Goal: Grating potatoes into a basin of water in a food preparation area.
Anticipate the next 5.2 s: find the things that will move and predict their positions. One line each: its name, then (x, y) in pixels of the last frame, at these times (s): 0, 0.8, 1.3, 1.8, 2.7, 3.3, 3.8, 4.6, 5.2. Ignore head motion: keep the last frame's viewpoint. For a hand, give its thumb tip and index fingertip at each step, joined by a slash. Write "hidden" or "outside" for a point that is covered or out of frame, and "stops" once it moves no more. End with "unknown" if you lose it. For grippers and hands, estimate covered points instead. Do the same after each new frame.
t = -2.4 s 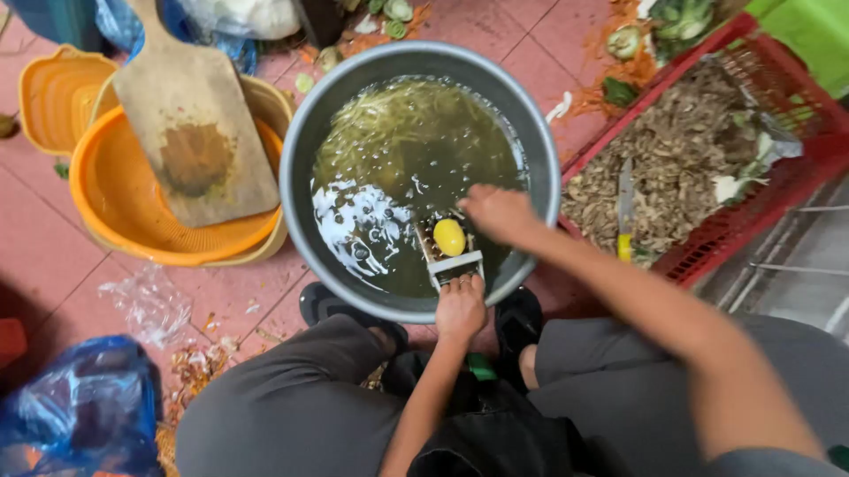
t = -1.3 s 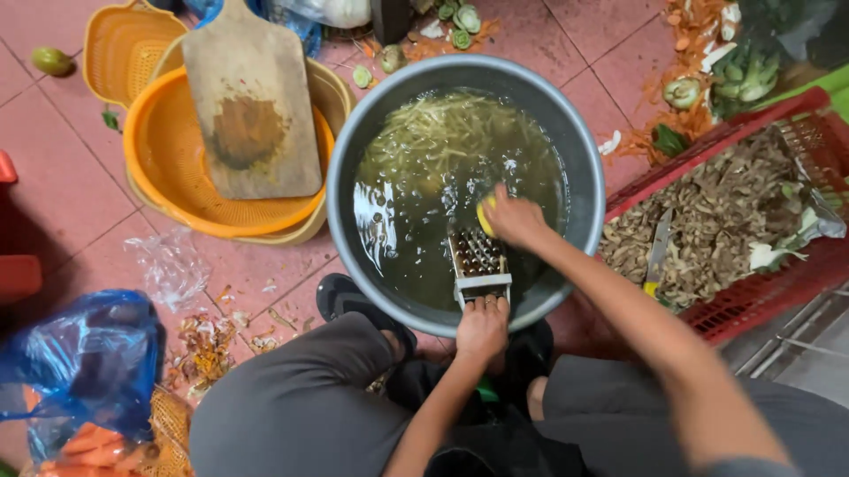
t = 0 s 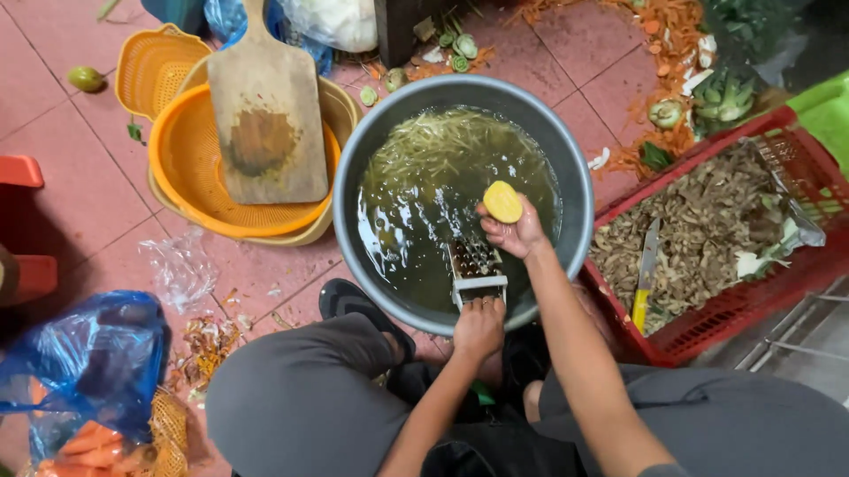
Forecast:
peeled yellow potato: (503, 201) (489, 275) (474, 263) (465, 209) (480, 197) (473, 238) (485, 244) (470, 197) (462, 240)
metal box grater: (476, 269) (476, 275) (472, 275) (476, 273) (483, 269) (468, 285) (468, 267) (473, 276) (470, 276)
left hand: (495, 316)/(494, 311) (500, 328)/(497, 317) (497, 328)/(493, 323) (498, 322)/(495, 316) (505, 316)/(500, 312) (502, 334)/(496, 326) (502, 310)/(496, 304) (493, 327)/(490, 319) (497, 325)/(495, 317)
right hand: (509, 188)/(486, 202) (493, 284)/(493, 256) (482, 276)/(478, 247) (472, 217)/(469, 194) (479, 205)/(482, 181) (478, 248)/(476, 223) (491, 248)/(492, 225) (472, 202)/(472, 190) (468, 250)/(466, 227)

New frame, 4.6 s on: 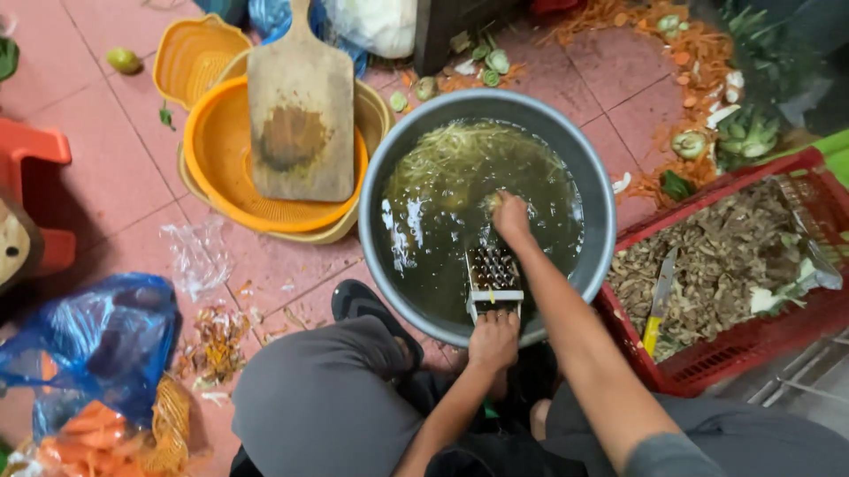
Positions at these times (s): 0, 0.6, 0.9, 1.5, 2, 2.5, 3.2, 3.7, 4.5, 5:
peeled yellow potato: (495, 201) (485, 243) (499, 200) (505, 245) (523, 233) (479, 253) (515, 279) (491, 238) (484, 266) (503, 249)
right hand: (496, 207)/(497, 195) (490, 253)/(491, 230) (499, 209)/(501, 200) (512, 256)/(511, 233) (527, 239)/(528, 219) (484, 263)/(485, 243) (518, 287)/(517, 268) (490, 242)/(493, 229) (490, 277)/(489, 255) (494, 213)/(500, 208)

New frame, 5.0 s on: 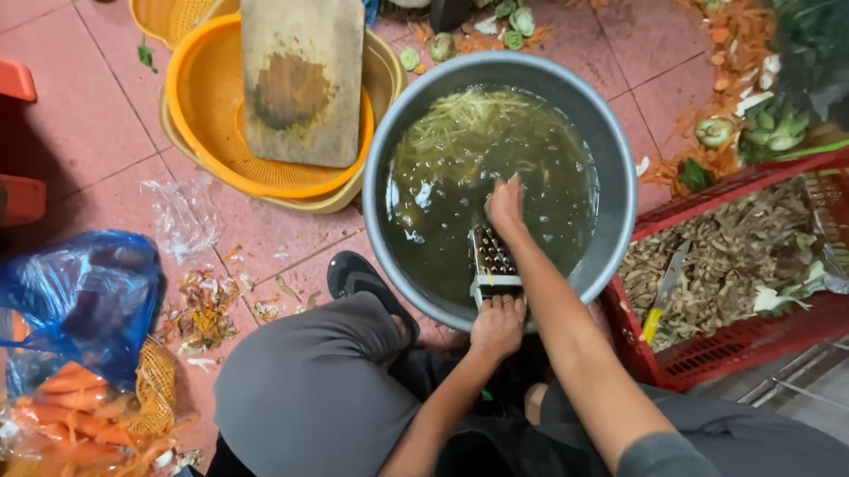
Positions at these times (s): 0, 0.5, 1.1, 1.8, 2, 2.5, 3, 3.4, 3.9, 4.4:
peeled yellow potato: (509, 229) (533, 211) (512, 267) (510, 229) (505, 267) (505, 253) (505, 240) (511, 250) (519, 264) hidden
right hand: (499, 187)/(505, 181) (547, 212)/(531, 202) (515, 280)/(518, 265) (514, 239)/(520, 238) (511, 282)/(508, 268) (502, 189)/(503, 189) (504, 254)/(505, 244) (507, 193)/(506, 188) (524, 288)/(520, 268) (509, 199)/(512, 194)

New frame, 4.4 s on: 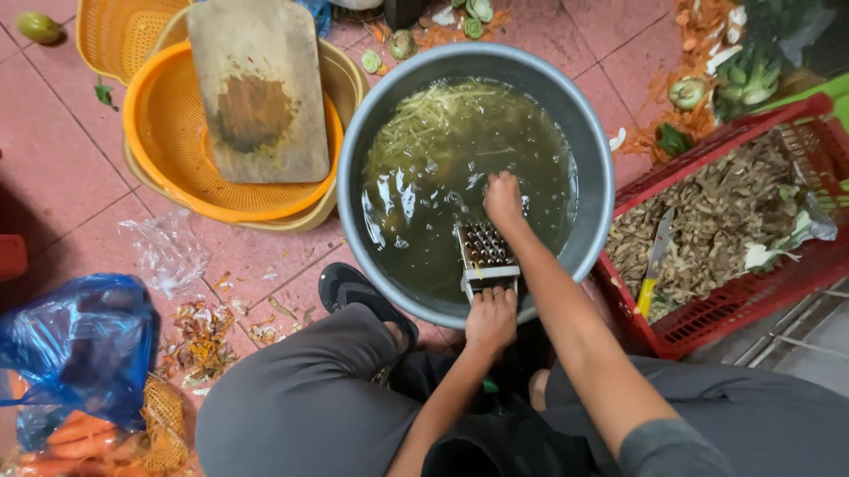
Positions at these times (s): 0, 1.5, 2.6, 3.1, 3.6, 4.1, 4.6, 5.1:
peeled yellow potato: hidden (496, 206) (481, 207) (489, 257) (490, 250) (491, 243) (483, 193) (499, 251)
left hand: (507, 307)/(505, 300) (507, 307)/(504, 300) (505, 307)/(502, 298) (513, 307)/(500, 278) (509, 308)/(506, 301) (520, 311)/(512, 298) (511, 305)/(509, 300) (519, 309)/(512, 292)
right hand: (488, 188)/(491, 183) (514, 211)/(506, 202) (480, 218)/(480, 208) (495, 273)/(495, 260) (479, 194)/(479, 192) (496, 263)/(494, 251) (491, 197)/(488, 188) (509, 282)/(503, 254)

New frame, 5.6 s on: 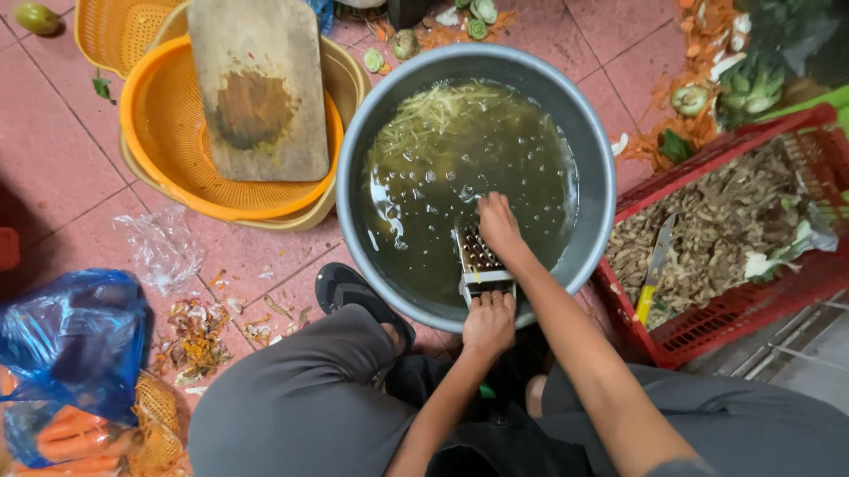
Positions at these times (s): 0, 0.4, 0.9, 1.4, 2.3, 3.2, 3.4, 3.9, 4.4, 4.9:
peeled yellow potato: (500, 254) (505, 253) (495, 242) (491, 242) (484, 243) (484, 223) (479, 249) (472, 208) (491, 219) (483, 238)
right hand: (486, 212)/(482, 204) (522, 263)/(512, 249) (505, 267)/(499, 254) (489, 195)/(486, 190) (497, 263)/(488, 247) (489, 226)/(493, 227) (490, 266)/(485, 258) (472, 206)/(471, 202) (496, 220)/(495, 206) (484, 251)/(479, 243)

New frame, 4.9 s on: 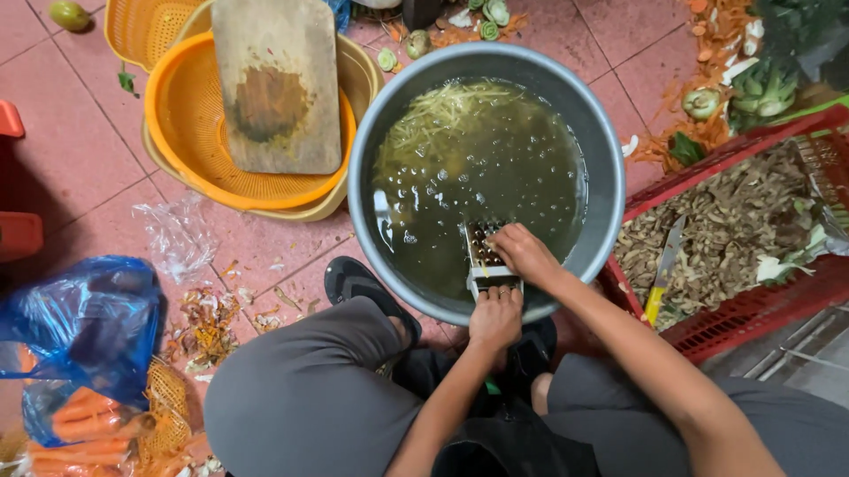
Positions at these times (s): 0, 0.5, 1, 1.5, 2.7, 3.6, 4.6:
peeled yellow potato: (496, 234) (487, 255) (480, 227) (487, 257) (494, 236) hidden hidden
right hand: (497, 247)/(492, 238) (493, 258)/(482, 248) (485, 224)/(477, 219) (499, 265)/(487, 256) (497, 235)/(495, 230) (494, 196)/(490, 197) (493, 190)/(498, 182)

